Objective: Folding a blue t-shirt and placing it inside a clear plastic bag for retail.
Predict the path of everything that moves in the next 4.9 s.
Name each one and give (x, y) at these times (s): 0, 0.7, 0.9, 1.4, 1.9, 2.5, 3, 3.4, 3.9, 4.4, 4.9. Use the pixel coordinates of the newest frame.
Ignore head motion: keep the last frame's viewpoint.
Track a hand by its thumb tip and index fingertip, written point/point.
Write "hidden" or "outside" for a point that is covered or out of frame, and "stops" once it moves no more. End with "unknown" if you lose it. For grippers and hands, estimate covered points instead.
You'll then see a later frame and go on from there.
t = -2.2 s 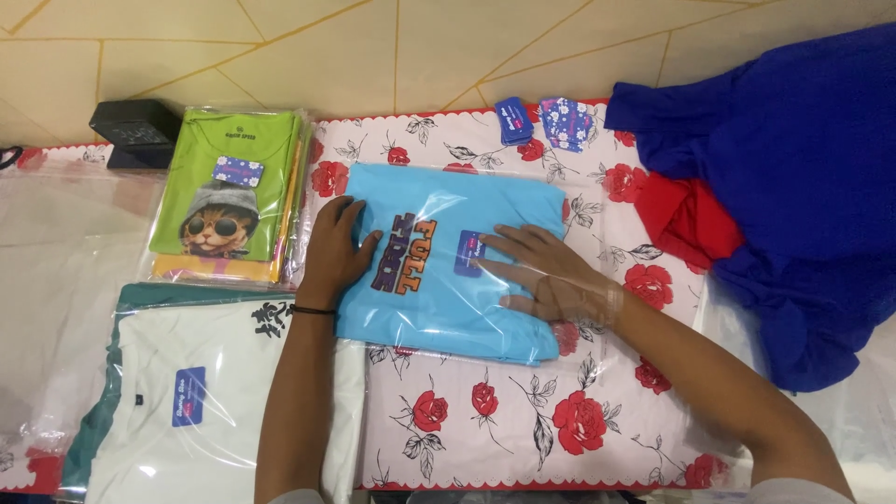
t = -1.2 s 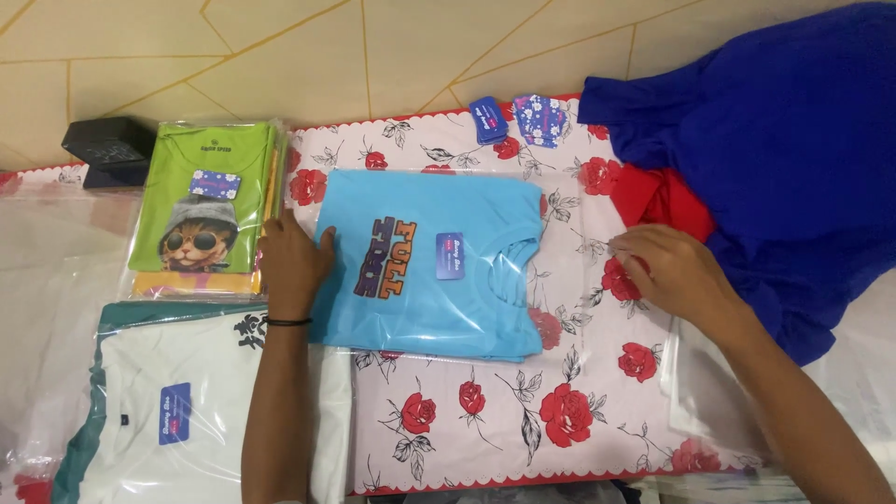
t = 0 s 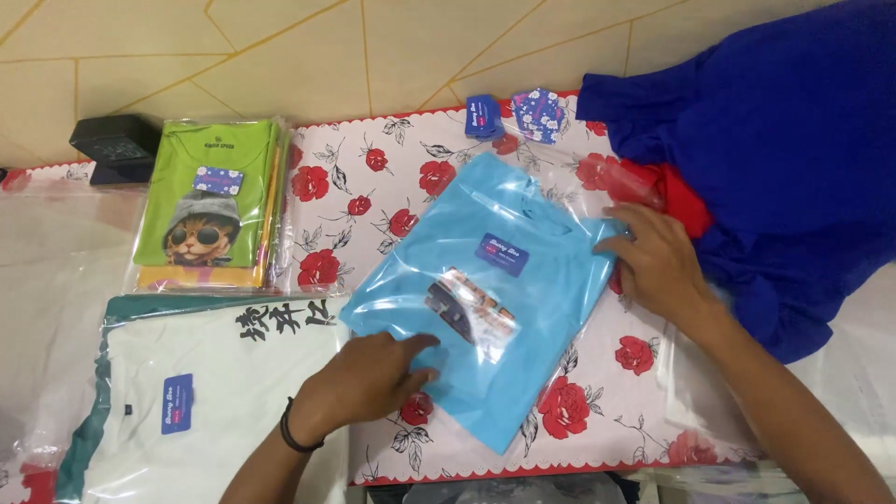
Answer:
light blue printed t-shirt in clear plastic bag: (482, 297) (518, 335) (515, 336) stops
left hand: (431, 373)/(437, 343) (434, 350)/(432, 342) (415, 262)/(409, 252) (429, 213)/(429, 216) (429, 202)/(413, 187) (415, 209)/(431, 192) (424, 208)/(438, 188) (422, 216)/(432, 191) (422, 232)/(424, 200) (414, 235)/(421, 214) (416, 224)/(414, 217)
right hand: (623, 256)/(600, 250) (616, 258)/(624, 213) (625, 232)/(634, 231) (621, 233)/(642, 212) (618, 216)/(629, 181) (624, 222)/(615, 198) (611, 217)/(604, 191) (611, 222)/(607, 198) (621, 225)/(614, 196) (625, 221)/(615, 210) (618, 206)/(606, 207)

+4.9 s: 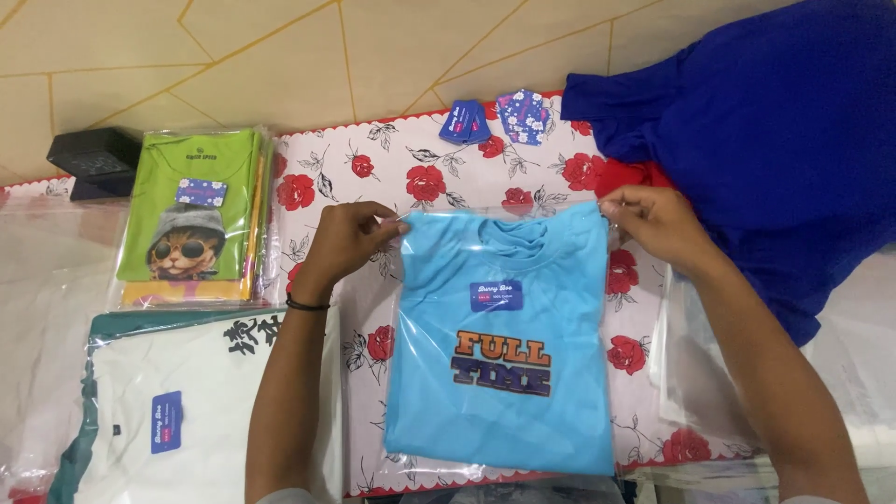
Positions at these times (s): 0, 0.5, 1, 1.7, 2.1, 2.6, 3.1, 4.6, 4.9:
light blue printed t-shirt in clear plastic bag: (501, 337) (501, 340) (499, 334) (493, 331) (486, 327) (480, 310) (480, 316) (437, 309) (347, 354)
left hand: (402, 231)/(400, 223) (412, 217)/(407, 227) (414, 207)/(408, 211) (428, 216)/(419, 207) (411, 214)/(406, 201) (386, 219)/(380, 209) (409, 212)/(405, 188) (330, 238)/(310, 250) (210, 319)/(164, 371)
right hand: (604, 206)/(592, 207) (585, 214)/(589, 214) (480, 220)/(480, 199) (498, 195)/(502, 194) (569, 228)/(556, 202) (539, 191)/(542, 174) (509, 187)/(520, 176) (550, 276)/(550, 251) (455, 290)/(453, 267)

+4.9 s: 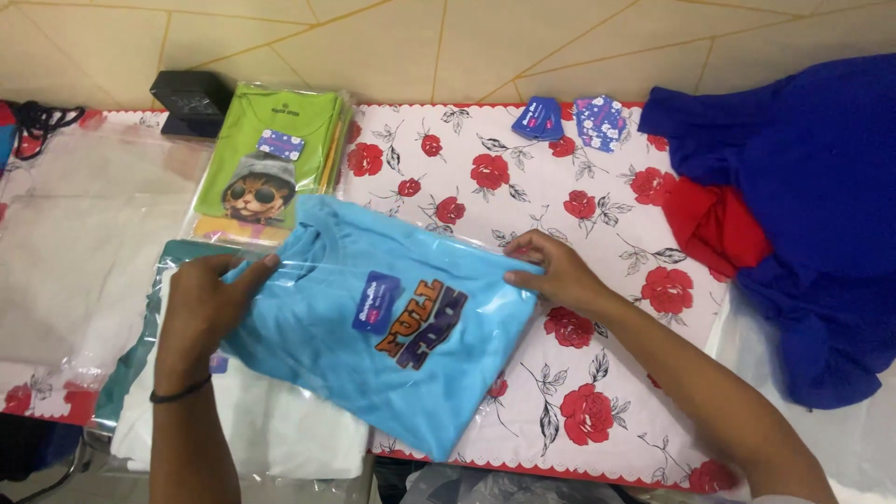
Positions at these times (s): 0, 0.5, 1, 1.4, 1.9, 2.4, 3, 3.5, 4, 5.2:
light blue printed t-shirt in clear plastic bag: (392, 316) (289, 350) (254, 349) (245, 350) (251, 349) (246, 346) (243, 348) (243, 349) (242, 347) (249, 351)
left hand: (275, 259)/(229, 296) (177, 328)/(135, 374) (143, 316)/(108, 334) (138, 330)/(105, 345) (147, 282)/(140, 292) (127, 275)/(141, 290) (188, 267)/(172, 238) (203, 271)/(185, 246) stops
right hand: (505, 277)/(505, 255) (441, 299)/(432, 257) (409, 328)/(391, 274) (404, 337)/(381, 272) (401, 330)/(387, 265) (401, 328)/(386, 267) (378, 301)/(368, 271) (347, 340)/(323, 303) (306, 349)/(301, 307) (304, 347)/(301, 282)

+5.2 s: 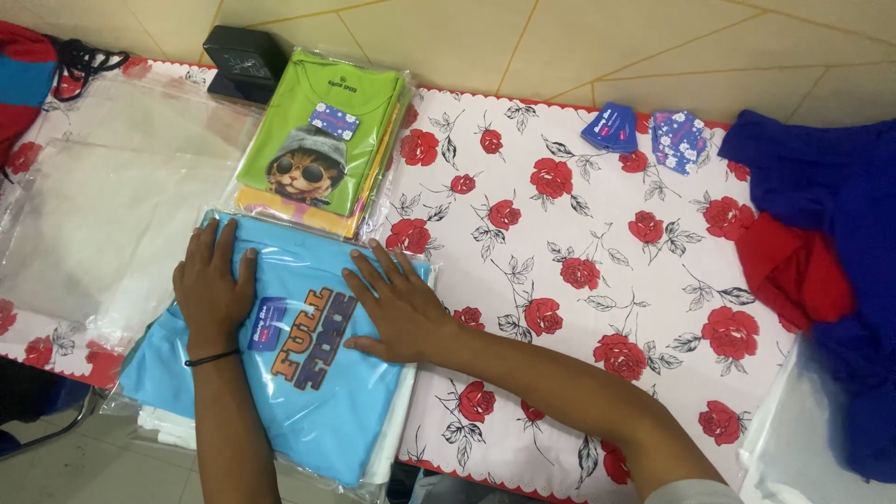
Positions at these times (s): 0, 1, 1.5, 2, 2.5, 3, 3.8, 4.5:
right hand: (344, 344)/(345, 274) (332, 424)/(299, 354) (336, 407)/(313, 332) (357, 456)/(318, 420) (378, 356)/(359, 302) (395, 371)/(366, 298) (408, 373)/(363, 313) (405, 368)/(368, 315)

